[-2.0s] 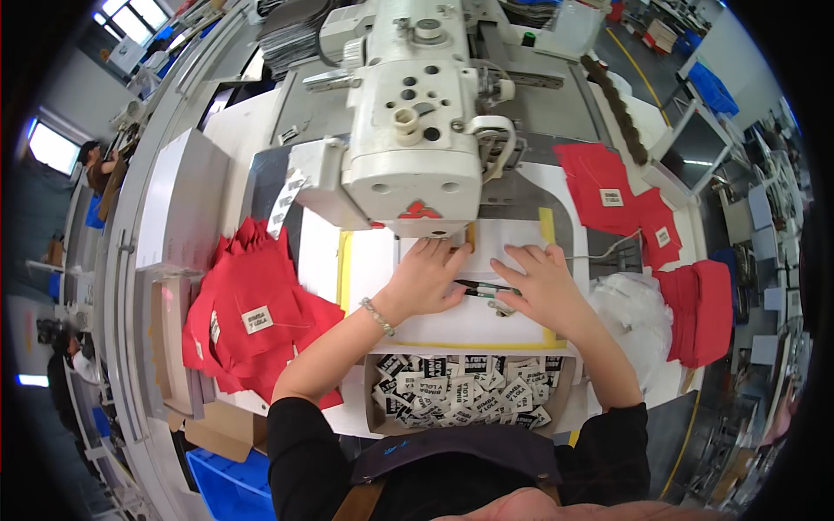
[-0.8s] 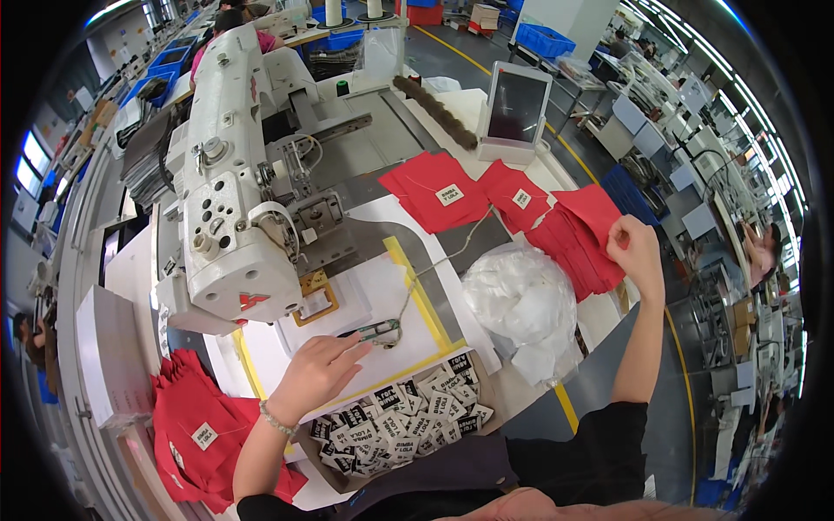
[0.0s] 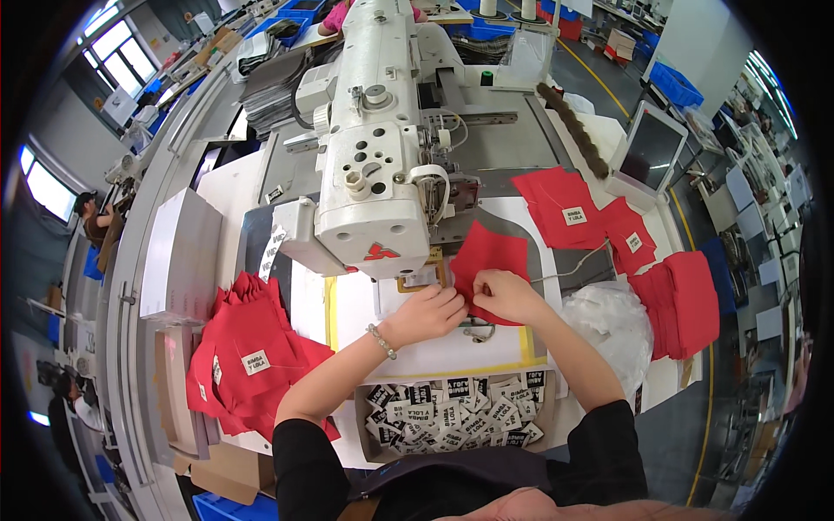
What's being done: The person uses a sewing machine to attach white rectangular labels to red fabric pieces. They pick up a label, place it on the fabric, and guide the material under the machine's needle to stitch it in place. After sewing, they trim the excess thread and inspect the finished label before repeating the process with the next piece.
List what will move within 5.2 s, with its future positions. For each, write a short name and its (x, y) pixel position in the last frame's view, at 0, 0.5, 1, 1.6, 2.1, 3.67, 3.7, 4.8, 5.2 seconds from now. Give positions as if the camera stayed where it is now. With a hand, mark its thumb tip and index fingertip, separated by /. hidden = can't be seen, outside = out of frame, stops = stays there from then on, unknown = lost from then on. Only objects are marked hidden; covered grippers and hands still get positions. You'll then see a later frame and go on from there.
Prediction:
red fabric piece: (490, 264) (494, 266) (489, 290) (485, 302) (463, 282) (422, 284) stops
left hand: (449, 315)/(463, 306) (460, 298)/(456, 290) (438, 329)/(450, 323) (428, 339)/(440, 330) (411, 319)/(420, 311) (393, 315)/(389, 306) (393, 317)/(388, 307) stops
right hand: (476, 295)/(482, 291) (535, 298)/(530, 278) (520, 311)/(516, 276) (518, 335)/(526, 280) (499, 305)/(500, 252) (474, 284)/(465, 283) (476, 286)/(467, 285) (486, 295)/(474, 297) (485, 295)/(471, 292)

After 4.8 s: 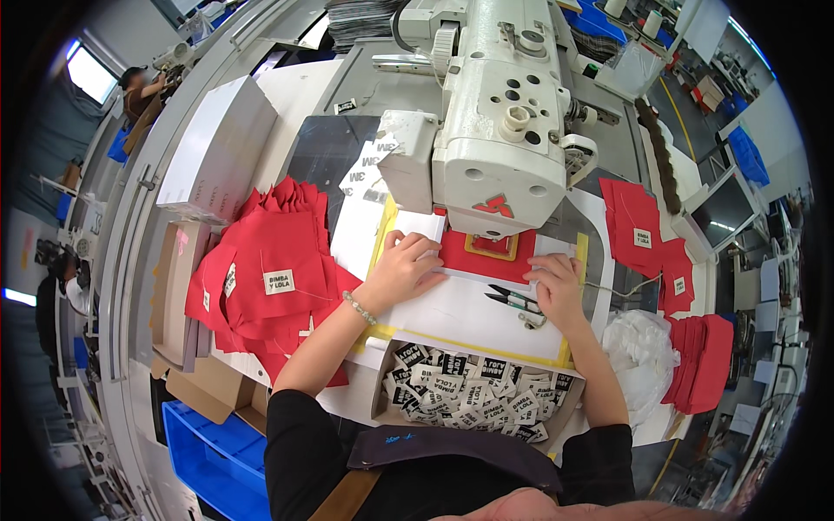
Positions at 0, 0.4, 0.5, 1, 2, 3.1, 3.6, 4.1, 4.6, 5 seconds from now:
white rectangular brand label: hidden hidden hidden hidden hidden hidden hidden hidden (501, 370) (502, 347)
left hand: (441, 277)/(438, 267) (442, 277)/(442, 263) (441, 277)/(441, 263) (440, 276)/(439, 261) (439, 277)/(439, 265) (440, 277)/(446, 254) (439, 274)/(444, 254) (438, 273)/(443, 253) (436, 271)/(444, 252) (482, 343)/(501, 313)
right hand: (542, 282)/(532, 280) (542, 281)/(531, 274) (541, 278)/(531, 268) (540, 279)/(529, 267) (538, 288)/(529, 280) (528, 279)/(529, 270) (530, 278)/(530, 268) (530, 386)/(521, 374) (516, 382)/(507, 366) (518, 351)/(513, 333)

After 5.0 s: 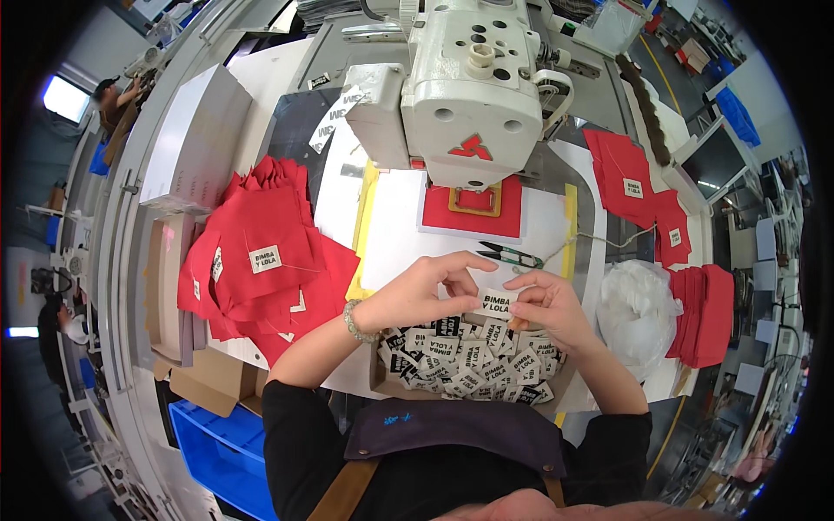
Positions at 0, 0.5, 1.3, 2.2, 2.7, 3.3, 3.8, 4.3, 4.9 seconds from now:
white rectangular brand label: (496, 303) (484, 237) (478, 202) (478, 202) (477, 203) (474, 208) hidden hidden hidden
left hand: (475, 300)/(492, 268) (452, 244)/(468, 223) (458, 248)/(469, 214) (464, 249)/(471, 213) (460, 251)/(464, 227) (467, 247)/(470, 226) (474, 256)/(472, 220) (461, 259)/(465, 250) (464, 264)/(466, 256)
right hand: (513, 307)/(506, 289) (500, 235)/(497, 224) (491, 195)/(492, 198) (487, 195)/(489, 186) (511, 221)/(498, 208) (498, 238)/(488, 222) (494, 245)/(489, 227) (489, 247)/(488, 227) (481, 241)/(481, 232)

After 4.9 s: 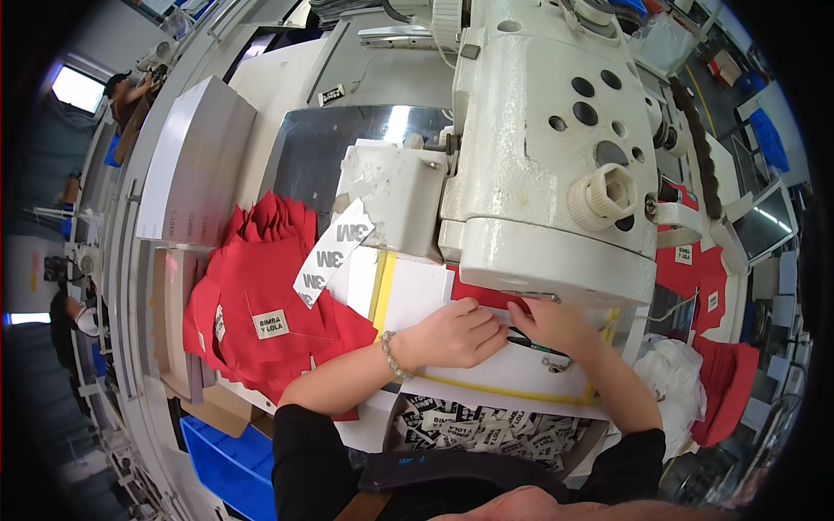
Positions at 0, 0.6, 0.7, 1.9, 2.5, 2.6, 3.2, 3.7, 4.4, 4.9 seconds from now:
white rectangular brand label: hidden hidden hidden hidden hidden (513, 292) (531, 341) (522, 416) (517, 423) (512, 424)
left hand: (492, 337)/(496, 330) (489, 327)/(492, 318) (489, 324)/(493, 314) (488, 328)/(482, 322) (486, 326)/(486, 317) (490, 322)/(491, 302) (517, 365)/(533, 318) (510, 420)/(508, 406) (491, 439)/(506, 445) (484, 444)/(504, 444)
right hand: (513, 307)/(514, 295) (539, 305)/(529, 292) (540, 307)/(530, 296) (540, 292)/(541, 278) (540, 287)/(528, 271) (541, 302)/(532, 292) (551, 379)/(563, 317) (535, 409)/(547, 418) (529, 443)/(528, 450) (521, 447)/(517, 456)

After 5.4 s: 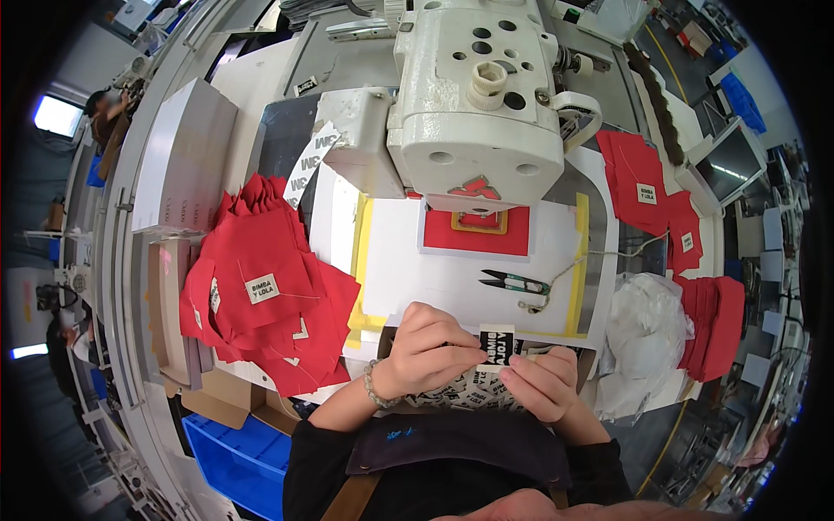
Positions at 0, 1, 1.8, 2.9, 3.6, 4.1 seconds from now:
white rectangular brand label: (495, 348) (492, 345) (479, 327) stops
left hand: (475, 357)/(482, 353) (477, 340)/(485, 324) (447, 305)/(453, 269) (464, 327)/(448, 275) (471, 324)/(460, 321) (477, 328)/(462, 327)
right hand: (506, 375)/(502, 375) (506, 353)/(513, 358) (495, 331)/(492, 315) (489, 323)/(489, 312) (477, 327)/(485, 327) (475, 333)/(486, 331)

